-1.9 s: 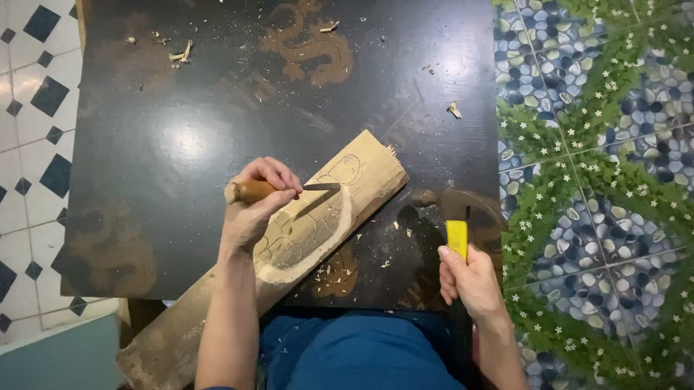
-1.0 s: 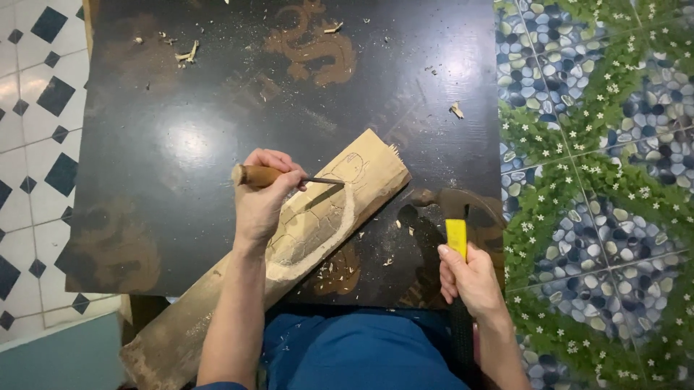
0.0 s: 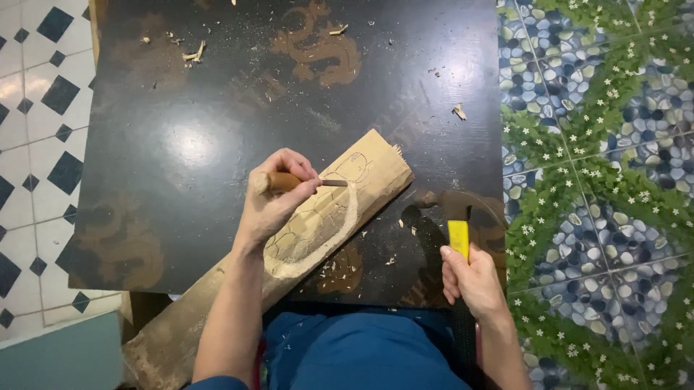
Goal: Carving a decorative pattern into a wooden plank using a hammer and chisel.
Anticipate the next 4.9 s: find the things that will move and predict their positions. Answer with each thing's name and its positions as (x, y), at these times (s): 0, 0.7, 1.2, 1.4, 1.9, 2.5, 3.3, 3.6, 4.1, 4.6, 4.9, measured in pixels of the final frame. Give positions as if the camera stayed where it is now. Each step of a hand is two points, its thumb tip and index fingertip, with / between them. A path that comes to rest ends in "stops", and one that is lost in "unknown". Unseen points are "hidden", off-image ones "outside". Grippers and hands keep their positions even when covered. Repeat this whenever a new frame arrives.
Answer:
wooden-handled chisel: (297, 183) (292, 187) (298, 188) (304, 187) (316, 176) (324, 161) (354, 207) (396, 223) (415, 194) (420, 182) (419, 175)
claw hammer with yellow and black handle: (460, 251) (459, 250) (458, 251) (458, 251) (448, 209) (424, 190) (484, 255) (493, 259) (503, 257) (528, 249) (526, 235)
left hand: (316, 183)/(305, 180) (312, 187)/(298, 187) (319, 190)/(304, 189) (325, 190)/(315, 190) (336, 185)/(328, 183) (341, 177)/(341, 171) (355, 193)/(365, 210) (387, 240)/(404, 237) (445, 208)/(436, 199) (457, 189)/(442, 188) (456, 184)/(442, 185)
right hand: (445, 245)/(443, 261) (444, 244)/(443, 262) (444, 244)/(443, 262) (442, 247)/(440, 261) (426, 222)/(429, 217) (404, 219)/(409, 219) (467, 249)/(470, 264) (475, 253)/(478, 268) (486, 252)/(488, 268) (512, 239)/(510, 252) (509, 224)/(513, 246)

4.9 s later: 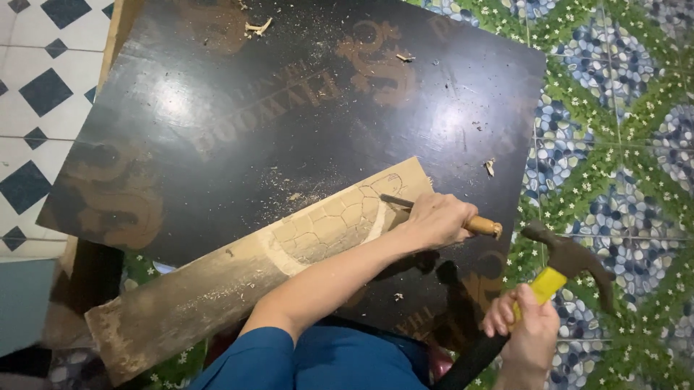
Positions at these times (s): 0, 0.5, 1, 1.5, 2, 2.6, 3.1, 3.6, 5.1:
wooden-handled chisel: (440, 213) (437, 209) (442, 210) (436, 204) (442, 210) (436, 211) (353, 221) (342, 237) (217, 267)
claw hammer with yellow and black handle: (535, 298) (524, 285) (539, 293) (519, 270) (531, 288) (512, 288) (513, 305) (498, 304) (413, 202)
left hand: (472, 232)/(461, 229) (459, 214)/(455, 221) (468, 219)/(461, 222) (452, 207)/(456, 215) (458, 214)/(459, 223) (453, 215)/(453, 226) (390, 233)/(379, 194) (362, 244)/(385, 222) (248, 267)/(232, 254)
right hand: (521, 283)/(520, 305) (511, 273)/(507, 288) (526, 282)/(523, 294) (505, 261)/(504, 275) (516, 278)/(515, 292) (498, 278)/(495, 292) (497, 293)/(498, 313) (484, 295)/(486, 308) (405, 188)/(400, 175)

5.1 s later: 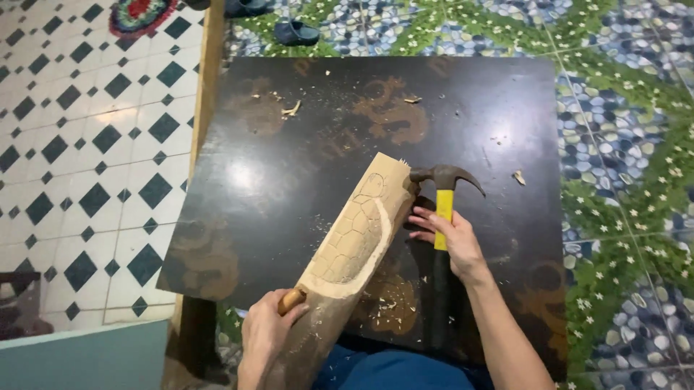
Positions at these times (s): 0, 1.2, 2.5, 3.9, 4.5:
wooden-handled chisel: (282, 308) (327, 197) (405, 216) (182, 345) (170, 283)
claw hammer with yellow and black handle: (442, 225) (480, 257) (516, 311) (516, 297) (501, 296)
wooden plank with turtle carving: (327, 292) (325, 294) (325, 294) (345, 288) (329, 263)
left hand: (306, 305)/(293, 296) (346, 191)/(341, 173) (420, 222)/(427, 218) (200, 322)/(203, 339) (192, 263)/(184, 286)
right hand: (431, 214)/(426, 203) (469, 249)/(471, 256) (501, 305)/(503, 310) (502, 294)/(504, 305) (486, 293)/(489, 309)

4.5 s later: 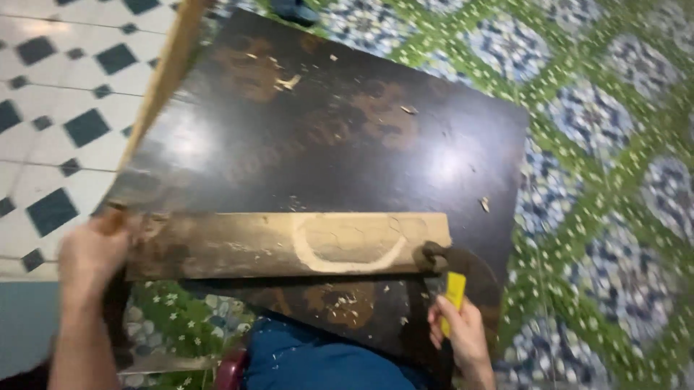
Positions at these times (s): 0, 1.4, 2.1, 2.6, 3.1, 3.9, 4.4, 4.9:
wooden-handled chisel: (104, 233) (464, 263) (466, 270) (467, 261) (466, 259) (462, 255) (456, 252) (449, 249)
claw hammer with yellow and black handle: (451, 303) (510, 335) (511, 339) (514, 338) (520, 334) (547, 336) (574, 348) (529, 338)
left hand: (140, 215)/(119, 240) (498, 282)/(495, 270) (484, 282)/(496, 272) (505, 279)/(499, 268) (506, 274)/(496, 265) (499, 255)/(487, 258) (474, 256)/(478, 258) (466, 253)/(472, 254)
right hand: (439, 299)/(438, 313) (497, 328)/(495, 332) (500, 332)/(498, 336) (502, 332)/(500, 336) (509, 327)/(507, 334) (530, 324)/(528, 344) (561, 331)/(557, 351) (516, 323)/(516, 345)

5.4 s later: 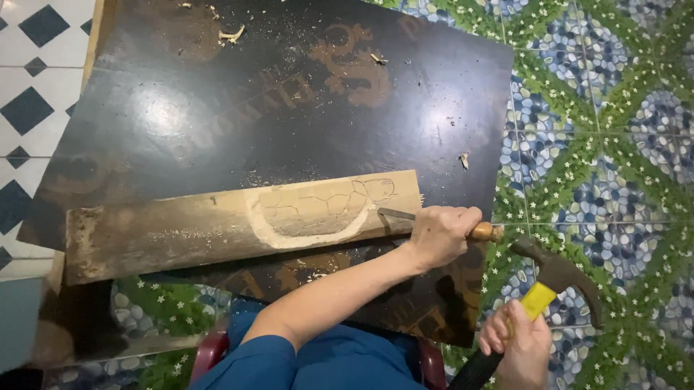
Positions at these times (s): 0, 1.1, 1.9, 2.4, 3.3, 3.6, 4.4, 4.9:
wooden-handled chisel: (440, 222) (438, 212) (421, 213) (438, 221) (435, 208) (431, 204) (433, 210) (430, 205)
claw hammer with yellow and black handle: (526, 313) (520, 290) (502, 286) (530, 305) (564, 289) (551, 279) (533, 290) (521, 275)
left hand: (481, 217)/(466, 229) (463, 204)/(463, 217) (470, 209)/(447, 217) (466, 217)/(462, 232) (476, 193)/(462, 214) (449, 199)/(457, 211) (483, 202)/(460, 217) (469, 189)/(455, 209)
right hand: (512, 299)/(510, 316) (505, 276)/(503, 292) (490, 275)/(490, 293) (516, 291)/(515, 310) (554, 272)/(543, 290) (533, 265)/(529, 281) (519, 274)/(516, 296) (505, 261)/(503, 287)

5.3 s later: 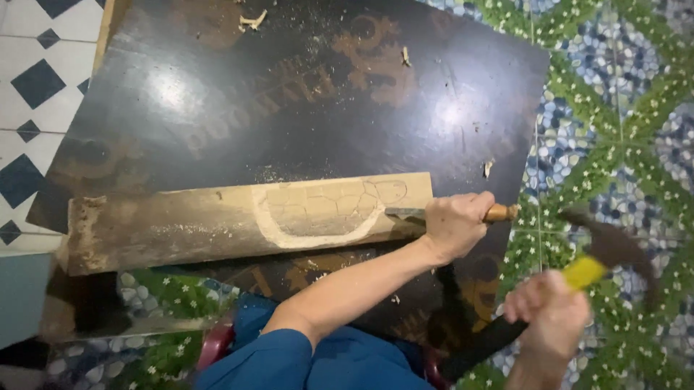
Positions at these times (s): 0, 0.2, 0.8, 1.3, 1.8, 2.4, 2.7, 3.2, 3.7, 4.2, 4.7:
wooden-handled chisel: (451, 212) (448, 213) (438, 212) (434, 211) (445, 219) (439, 208) (433, 205) (438, 217) (433, 210) (430, 214) (428, 227)
claw hammer with yellow and black handle: (564, 285) (531, 284) (521, 290) (530, 291) (534, 306) (531, 282) (519, 274) (528, 296) (536, 307) (532, 310) (526, 310)
left hand: (480, 199)/(477, 217) (471, 204)/(475, 217) (466, 199)/(466, 216) (455, 204)/(460, 218) (500, 217)/(476, 228) (461, 193)/(467, 211) (457, 191)/(461, 208) (478, 210)/(467, 224) (475, 202)/(461, 222) (490, 227)/(458, 227) (454, 220)/(450, 237)
right hand: (542, 272)/(544, 295) (514, 271)/(516, 291) (506, 276)/(506, 296) (513, 279)/(516, 301) (521, 291)/(521, 316) (512, 268)/(518, 285) (503, 263)/(507, 282) (512, 285)/(517, 301) (522, 291)/(522, 310) (516, 300)/(515, 317) (511, 298)/(513, 317)

